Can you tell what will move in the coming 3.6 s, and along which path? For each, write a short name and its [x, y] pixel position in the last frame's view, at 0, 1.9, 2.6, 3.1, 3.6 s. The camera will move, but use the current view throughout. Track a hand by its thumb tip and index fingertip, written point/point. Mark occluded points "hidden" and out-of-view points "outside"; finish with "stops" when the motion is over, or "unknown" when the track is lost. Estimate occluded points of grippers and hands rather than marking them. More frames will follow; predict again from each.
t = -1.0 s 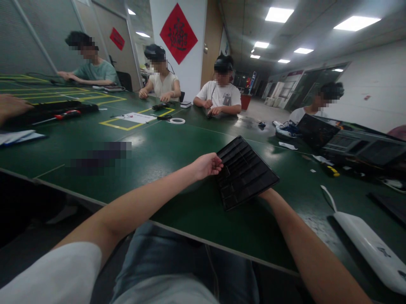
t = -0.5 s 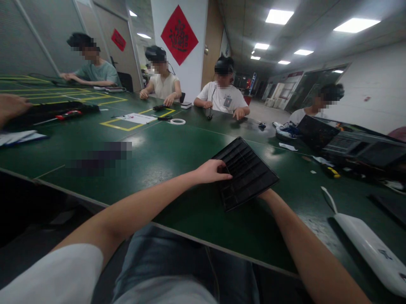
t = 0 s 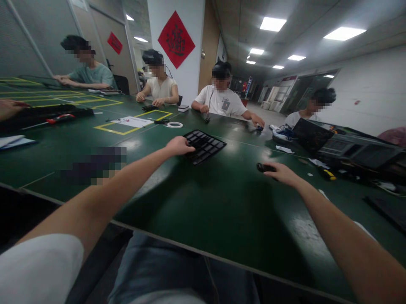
black calculator: [203, 145] [239, 177] stops
left hand: [196, 151]/[188, 151] [220, 173]/[220, 167] [220, 166]/[218, 172] [222, 174]/[218, 178] [222, 177]/[217, 179]
right hand: [264, 174]/[263, 167] [236, 185]/[230, 175] [235, 185]/[229, 173] [237, 186]/[232, 174] [239, 185]/[230, 172]

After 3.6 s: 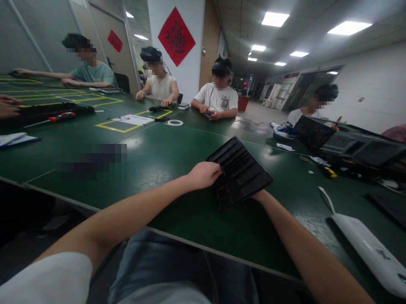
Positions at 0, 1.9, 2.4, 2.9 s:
black calculator: [239, 172] [236, 165] [208, 153] [184, 142]
black computer mouse: hidden hidden [288, 173] [264, 170]
left hand: [221, 174]/[216, 176] [220, 167]/[214, 165] unknown
right hand: [238, 181]/[229, 169] [243, 178]/[240, 169] [284, 174]/[292, 171] [262, 173]/[265, 166]

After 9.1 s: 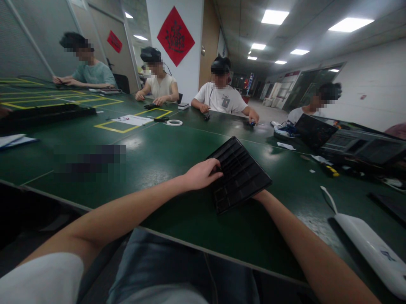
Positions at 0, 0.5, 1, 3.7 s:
black calculator: [238, 174] [237, 174] [237, 174] [195, 145]
left hand: [221, 175]/[220, 170] [220, 175]/[220, 172] [219, 174]/[222, 172] [190, 150]/[184, 152]

